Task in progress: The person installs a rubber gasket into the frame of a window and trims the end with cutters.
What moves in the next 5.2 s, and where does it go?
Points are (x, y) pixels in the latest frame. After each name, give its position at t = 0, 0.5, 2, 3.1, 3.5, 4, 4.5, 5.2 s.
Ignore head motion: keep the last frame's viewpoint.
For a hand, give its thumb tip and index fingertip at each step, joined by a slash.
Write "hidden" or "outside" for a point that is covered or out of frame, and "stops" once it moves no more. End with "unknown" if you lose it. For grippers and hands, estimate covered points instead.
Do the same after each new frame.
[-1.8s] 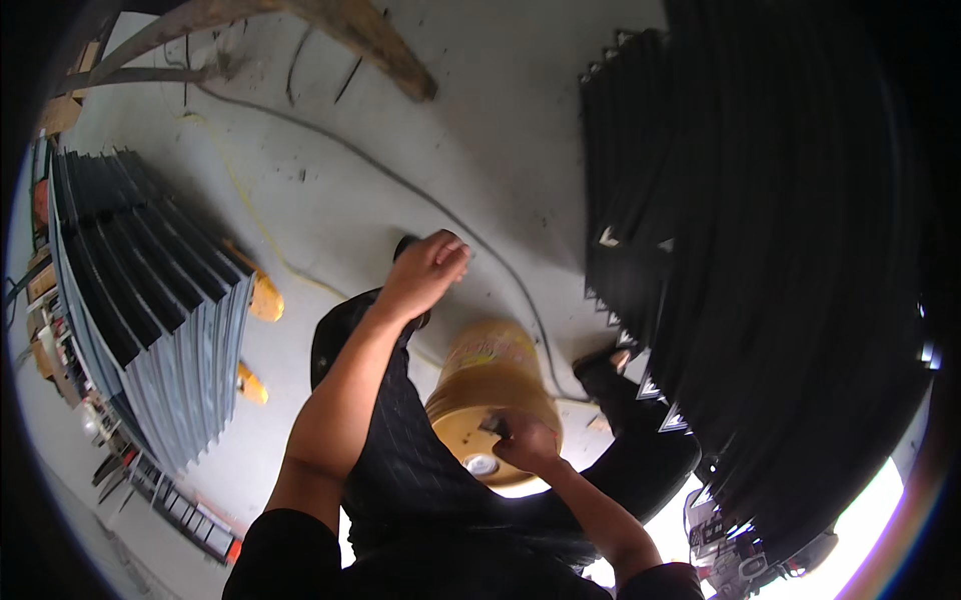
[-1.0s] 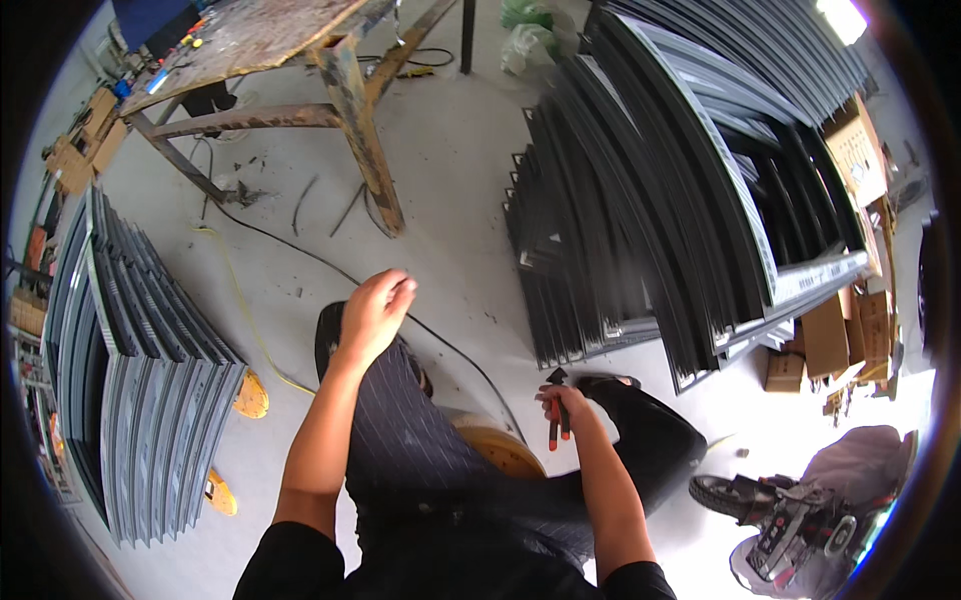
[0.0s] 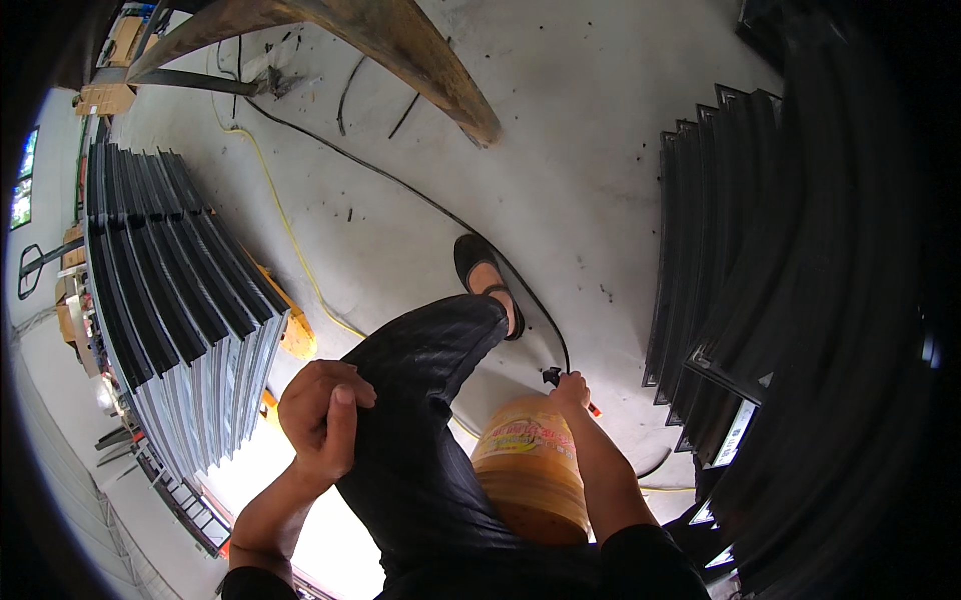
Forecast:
orange-handled cutters: (568, 387) (574, 428) outside hidden hidden hidden outside outside
black rubber gasket strip: (526, 288) (500, 331) (676, 557) (814, 503) (779, 503) (642, 451) (657, 525) outside
left hand: (346, 386)/(362, 401) (352, 373)/(349, 387) outside/(552, 594) outside/(771, 595) outside outside/(651, 598) outside outside
right hand: (556, 389)/(561, 383) (558, 419)/(568, 404) outside unknown

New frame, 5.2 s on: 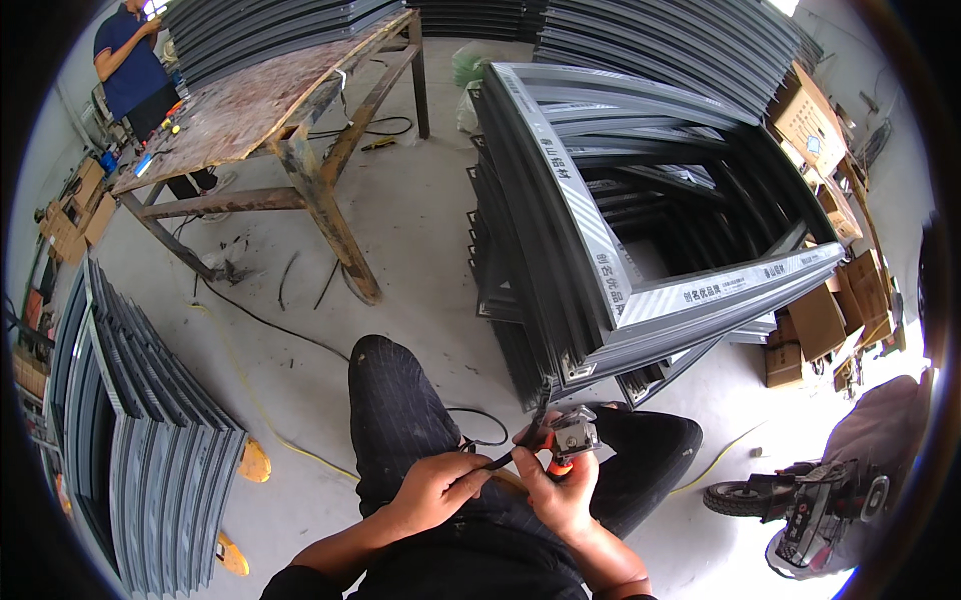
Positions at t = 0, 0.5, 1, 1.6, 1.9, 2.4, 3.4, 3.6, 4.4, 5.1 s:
orange-handled cutters: (568, 442) (564, 454) (565, 459) (561, 457) (579, 449) (561, 452) (546, 465) (585, 463) (544, 507) (532, 489)
black rubber gasket strip: (510, 454) (517, 453) (517, 438) (529, 459) (524, 456) (525, 454) (528, 414) (544, 401) (540, 441) (535, 447)
left hand: (486, 474)/(491, 466) (493, 456)/(502, 436) (513, 448)/(516, 447) (526, 477)/(520, 463) (508, 464)/(504, 464) (516, 461)/(509, 455) (524, 398)/(543, 394) (502, 386)/(532, 371) (498, 467)/(505, 469) (497, 470)/(495, 460)
right hand: (518, 457)/(533, 431) (517, 469)/(531, 456) (546, 488)/(554, 455) (568, 480)/(569, 444) (580, 477)/(589, 457) (573, 475)/(569, 430) (495, 471)/(517, 459) (537, 465)/(550, 454) (563, 522)/(517, 497) (528, 511)/(538, 464)

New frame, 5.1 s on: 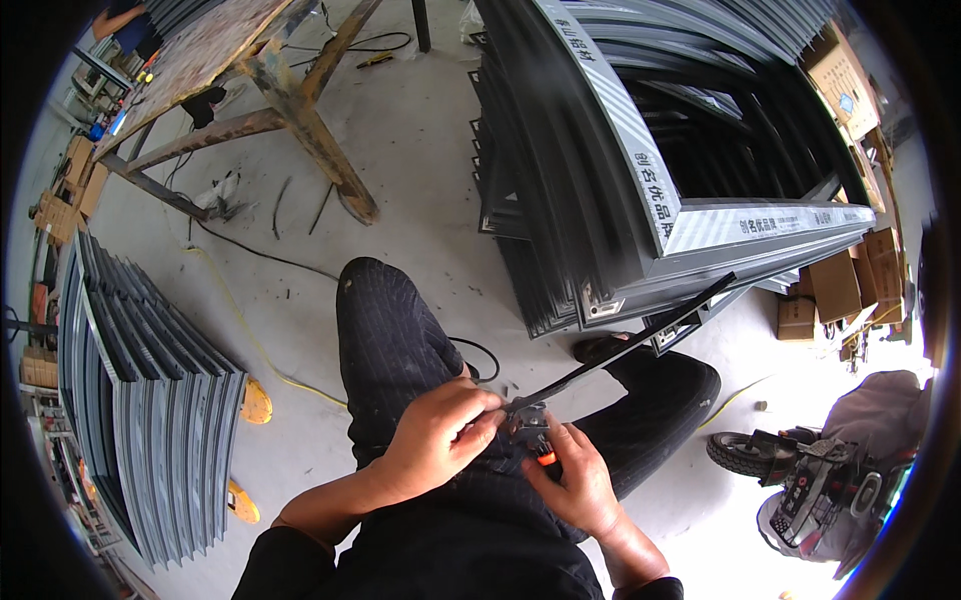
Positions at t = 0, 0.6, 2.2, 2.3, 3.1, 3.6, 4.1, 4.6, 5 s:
orange-handled cutters: (536, 439) (535, 437) (584, 425) (589, 434) (575, 521) (569, 499) stops
black rubber gasket strip: (541, 394) (536, 393) (529, 385) (533, 383) (583, 448) (523, 413) (578, 324) (576, 342) (576, 349)
left hand: (496, 420)/(493, 409) (492, 421)/(494, 406) (486, 409)/(484, 404) (489, 411)/(487, 405) (525, 448)/(548, 445) (518, 451)/(569, 419) (571, 276)/(566, 253) (578, 275)/(568, 238) (581, 271)/(552, 247)
right hand: (531, 466)/(544, 412) (528, 463)/(541, 408) (592, 450)/(599, 413) (590, 463)/(599, 426) (540, 497)/(558, 464) (582, 459)/(603, 446) (594, 419)/(604, 403) (587, 436)/(572, 424) (593, 428)/(579, 413)

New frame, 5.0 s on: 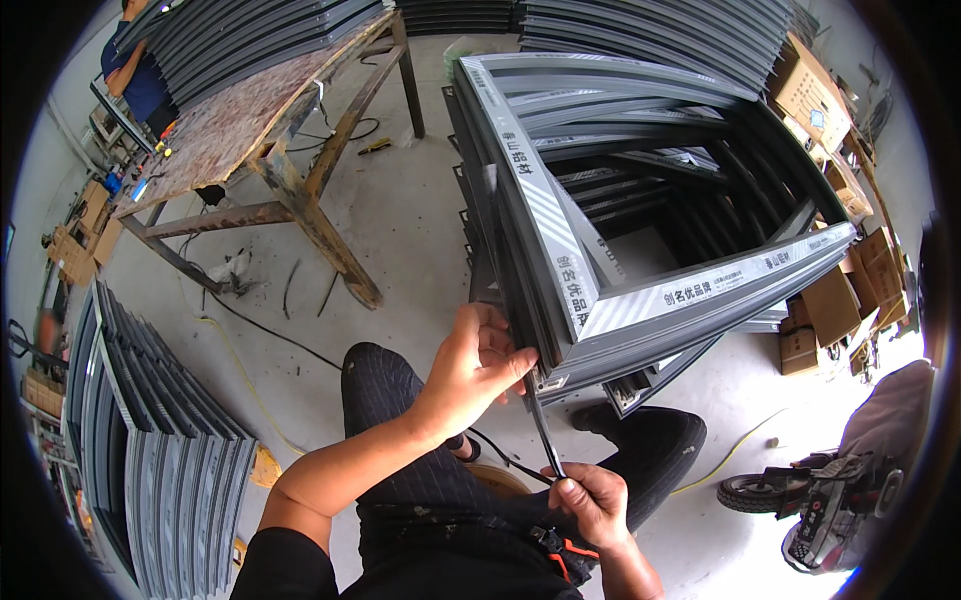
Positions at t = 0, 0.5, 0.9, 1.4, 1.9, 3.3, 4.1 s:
left hand: (535, 353)/(512, 334) (534, 362)/(516, 377) (527, 356)/(516, 377) (531, 358)/(518, 378) (528, 356)/(528, 368) (488, 234)/(487, 256) (491, 211)/(481, 226)
right hand: (561, 484)/(551, 472) (569, 476)/(570, 464) (574, 468)/(580, 454) (572, 470)/(576, 454) (570, 470)/(574, 453) (575, 462)/(575, 448) (572, 461)/(570, 448)

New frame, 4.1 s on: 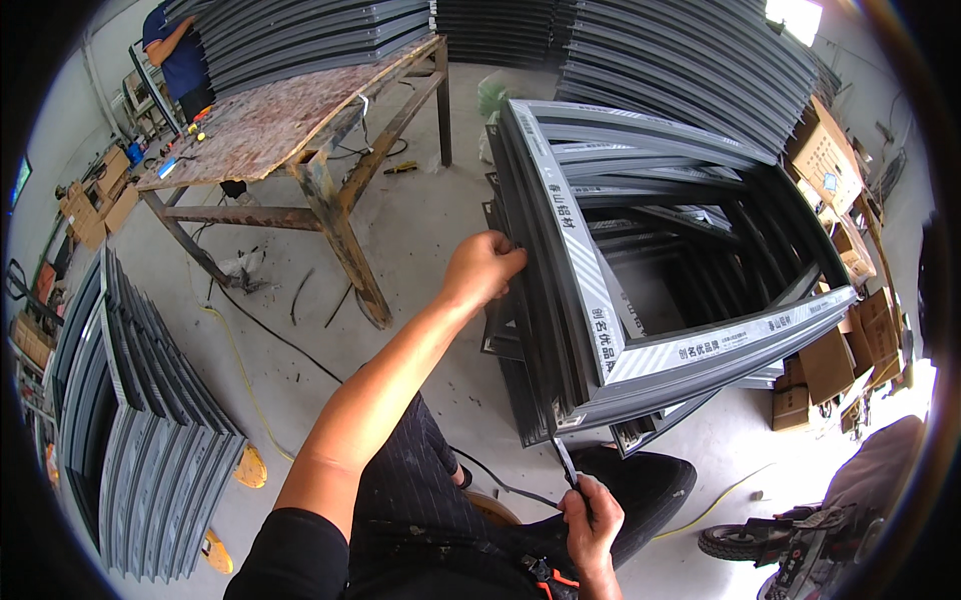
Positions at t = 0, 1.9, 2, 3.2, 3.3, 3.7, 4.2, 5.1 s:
black rubber gasket strip: (560, 450) (564, 451) (564, 451) (565, 450) (565, 448) (584, 435) (600, 422) (607, 419)
left hand: (524, 254)/(512, 267) (538, 316)/(529, 333) (538, 316)/(529, 333) (549, 354)/(545, 373) (550, 356)/(549, 375) (553, 373)/(552, 401) (567, 424)/(554, 441) (594, 427)/(583, 442)
right hand: (573, 494)/(573, 482) (580, 490)/(579, 477) (579, 489)/(578, 477) (582, 490)/(582, 478) (585, 488)/(585, 475) (633, 447)/(640, 431) (638, 430)/(639, 416) (636, 431)/(636, 416)

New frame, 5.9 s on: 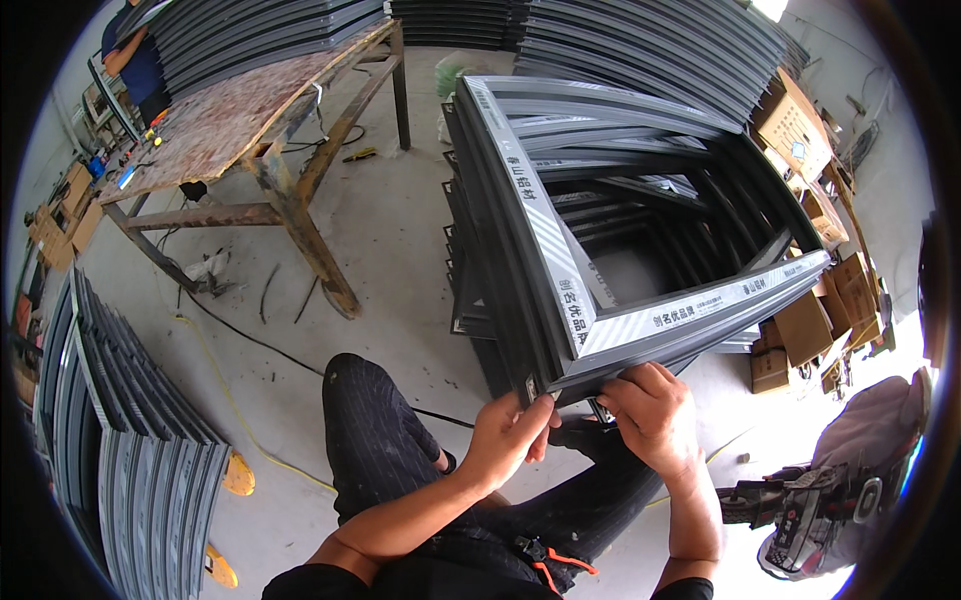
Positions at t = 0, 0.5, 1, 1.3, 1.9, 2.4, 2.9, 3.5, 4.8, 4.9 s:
black rubber gasket strip: (578, 391) (577, 404) (479, 375) (385, 309) (455, 354) (456, 361) (494, 280) (709, 258) (670, 338) (665, 333)
gray window frame with white tape: (628, 217) (635, 217) (610, 200) (584, 199) (596, 204) stops
left hand: (551, 401)/(552, 423) (572, 394)/(572, 424) (445, 327)/(440, 367) (359, 194)/(373, 218) (485, 428)/(477, 430) (541, 373)/(551, 389) (592, 279)/(626, 322) (774, 277)/(755, 333) (381, 194)/(391, 211) (379, 193)/(390, 211)
right hand: (614, 401)/(615, 390) (720, 326)/(724, 319) (691, 268)/(700, 286) (576, 235)/(608, 247) (581, 415)/(583, 390) (505, 423)/(544, 384) (707, 435)/(700, 430) (794, 415)/(822, 361) (791, 370)/(782, 378) (790, 365)/(782, 370)

